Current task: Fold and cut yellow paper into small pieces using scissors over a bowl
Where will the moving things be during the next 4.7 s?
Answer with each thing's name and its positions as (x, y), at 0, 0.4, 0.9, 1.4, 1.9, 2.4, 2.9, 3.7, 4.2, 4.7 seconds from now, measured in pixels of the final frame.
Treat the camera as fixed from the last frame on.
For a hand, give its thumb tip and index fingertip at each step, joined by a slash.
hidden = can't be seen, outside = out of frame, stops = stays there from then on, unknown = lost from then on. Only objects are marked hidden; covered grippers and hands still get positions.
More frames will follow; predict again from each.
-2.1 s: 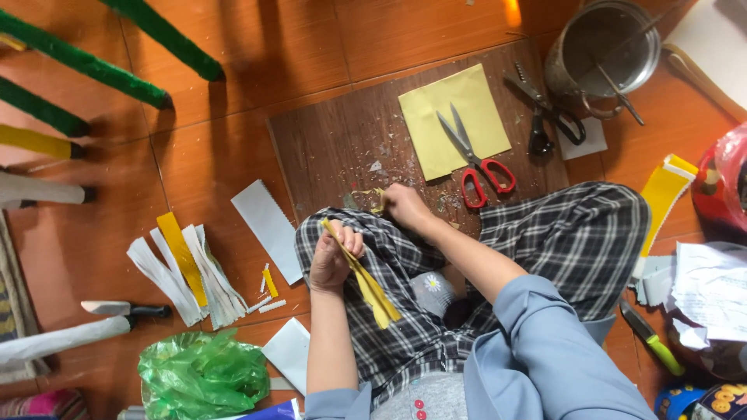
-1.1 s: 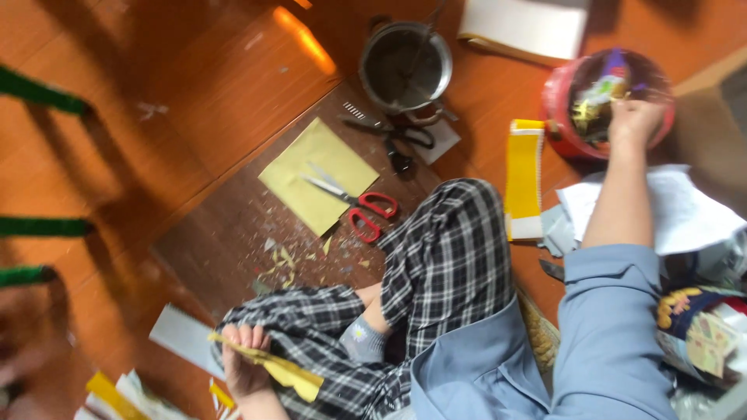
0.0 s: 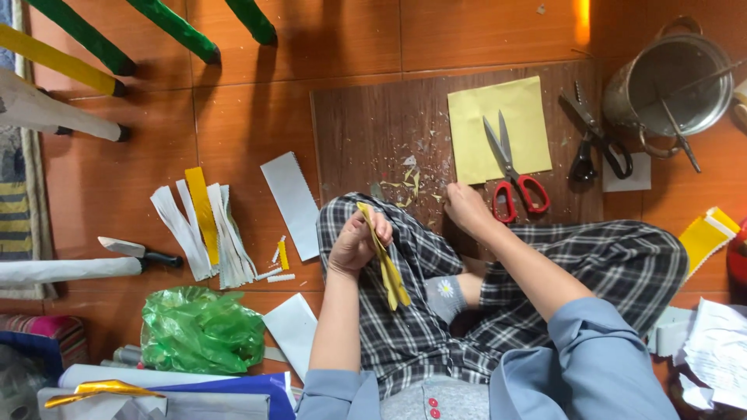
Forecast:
folded yellow paper strip: (385, 261) (383, 261) (386, 261) (387, 264) (385, 262) (385, 262) (387, 260) (388, 260) (390, 260) (402, 259)
yellow paper scraps: (410, 184) (400, 180) (403, 191) (401, 193) (414, 194) (416, 193) (417, 192) (416, 191) (587, 162) outside
left hand: (367, 221)/(372, 225) (369, 225)/(371, 228) (370, 226)/(372, 230) (369, 227)/(371, 230) (369, 227)/(370, 230) (369, 226)/(371, 229) (370, 225)/(373, 228) (373, 224)/(374, 227) (373, 220)/(377, 221) (382, 217)/(386, 223)
right hand: (447, 208)/(450, 202) (412, 190)/(404, 190) (413, 201)/(403, 185) (406, 203)/(406, 203) (422, 200)/(416, 186) (402, 195)/(407, 194) (423, 205)/(421, 187) (418, 198)/(418, 194) (583, 159)/(595, 148) outside

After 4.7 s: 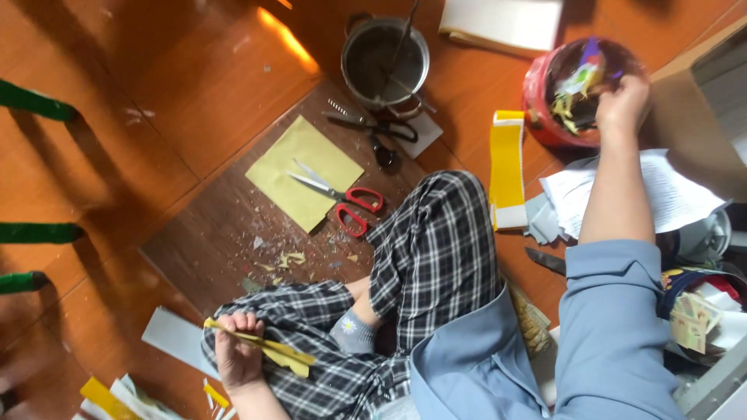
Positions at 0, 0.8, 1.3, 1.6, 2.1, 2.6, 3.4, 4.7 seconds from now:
yellow paper scraps: (289, 259) (293, 260) (276, 270) (277, 267) (279, 262) (281, 257) hidden (286, 256)
right hand: (606, 86)/(606, 46) (306, 262)/(306, 254) (284, 274)/(274, 267) (289, 262)/(287, 259) (281, 280)/(282, 279) (285, 258)/(287, 259) (292, 270)/(289, 266) (295, 263)/(293, 258)

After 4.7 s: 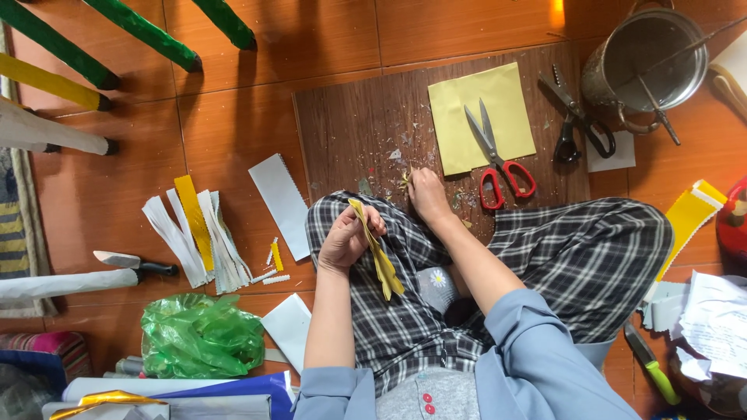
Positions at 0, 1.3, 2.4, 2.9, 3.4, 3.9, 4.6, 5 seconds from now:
folded yellow paper strip: (379, 253) (379, 250) (383, 247) (383, 253) (385, 232) (382, 231) (396, 235) (438, 233)
red-handled scissors: (496, 161) (496, 161) (496, 161) (496, 161) (496, 161) (496, 161) (523, 149) (473, 181)
red plastic-lined bowl: (734, 222) (734, 222) outside outside (473, 136) (426, 158) stops
yellow paper scraps: (406, 178) (412, 165) outside hidden hidden hidden hidden hidden
left hand: (362, 217)/(365, 221) (363, 214)/(367, 216) (363, 210)/(364, 213) (367, 223)/(374, 216) (365, 208)/(361, 207) (361, 205)/(357, 206) (387, 202)/(387, 193) (446, 204)/(443, 194)
right hand: (408, 189)/(410, 184) (412, 168)/(412, 167) outside outside (472, 207)/(466, 208) (458, 198)/(447, 188) (491, 187)/(515, 154) (441, 214)/(460, 188)

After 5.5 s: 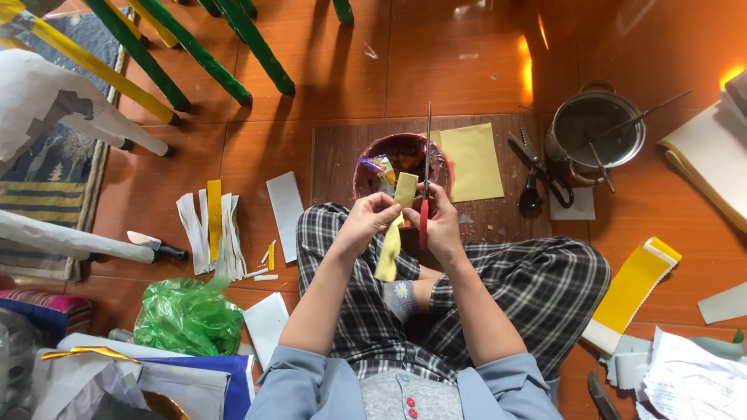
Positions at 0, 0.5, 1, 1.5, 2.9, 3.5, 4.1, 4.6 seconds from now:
folded yellow paper strip: (394, 228) (329, 180) (378, 216) (393, 218) (383, 223) (380, 223) (368, 234) (390, 232)
red-handled scissors: (426, 192) (391, 239) (394, 232) (396, 212) (396, 224) (396, 221) (399, 225) (406, 217)
left hand: (404, 205)/(398, 206) (323, 157)/(317, 161) (376, 193)/(371, 196) (387, 202)/(381, 204) (385, 184)/(382, 183) (386, 183)/(385, 184) (381, 200)/(384, 199) (397, 185)/(395, 185)
right hand: (400, 211)/(417, 185) (385, 253)/(383, 250) (383, 242)/(380, 245) (384, 243)/(385, 244) (379, 237)/(381, 211) (387, 249)/(377, 236) (392, 243)/(385, 235) (396, 239)/(388, 223)

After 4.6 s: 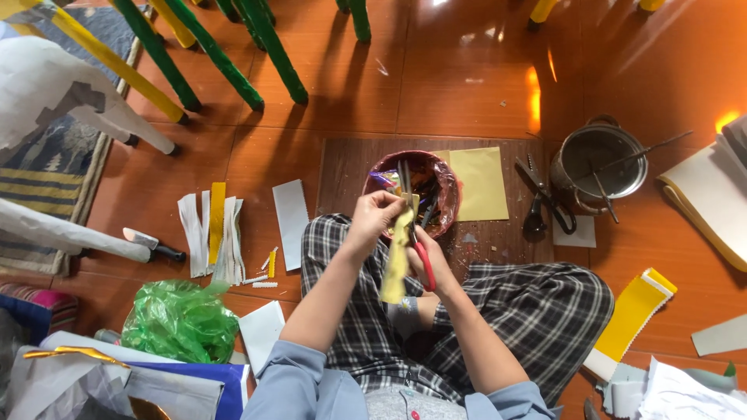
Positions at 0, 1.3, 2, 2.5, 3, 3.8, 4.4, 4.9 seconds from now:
folded yellow paper strip: (399, 247) (384, 222) (390, 217) (349, 184) (388, 212) (392, 206) (408, 184) (424, 204)
red-handled scissors: (416, 233) (425, 256) (435, 236) (415, 253) (410, 252) (413, 253) (424, 245) (419, 237)
left hand: (409, 201)/(406, 201) (407, 225)/(408, 223) (368, 183)/(366, 183) (362, 186)/(351, 182) (402, 216)/(396, 210) (400, 214)/(397, 215) (392, 170)/(388, 168) (399, 189)/(394, 190)
right hand: (405, 255)/(397, 238) (420, 271)/(418, 265) (408, 251)/(419, 236) (400, 256)/(403, 253) (400, 264)/(401, 257) (403, 267)/(398, 260) (412, 254)/(411, 244) (409, 247)/(408, 242)

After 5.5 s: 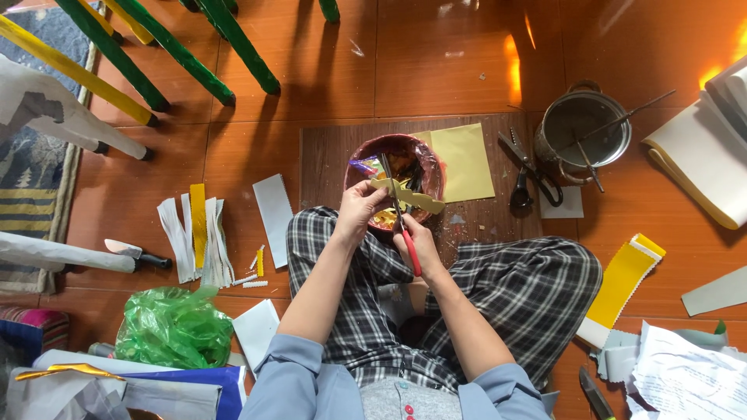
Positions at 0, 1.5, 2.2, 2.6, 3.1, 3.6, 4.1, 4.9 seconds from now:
folded yellow paper strip: (406, 195) (398, 190) (389, 177) (390, 198) (379, 199) (369, 212) (368, 221) (349, 204)
red-handled scissors: (402, 225) (405, 225) (430, 201) (424, 205) (423, 210) (416, 216) (413, 219) (407, 222)
left hand: (389, 185)/(387, 186) (390, 184)/(387, 182) (377, 175)/(377, 169) (359, 176)/(361, 175) (358, 190)/(361, 185) (382, 211)/(372, 196) (346, 201)/(347, 200) (355, 216)/(350, 205)
right hand: (397, 236)/(394, 230) (401, 238)/(397, 231) (415, 195)/(423, 182) (424, 205)/(406, 208) (396, 234)/(406, 210) (390, 235)/(403, 214) stops

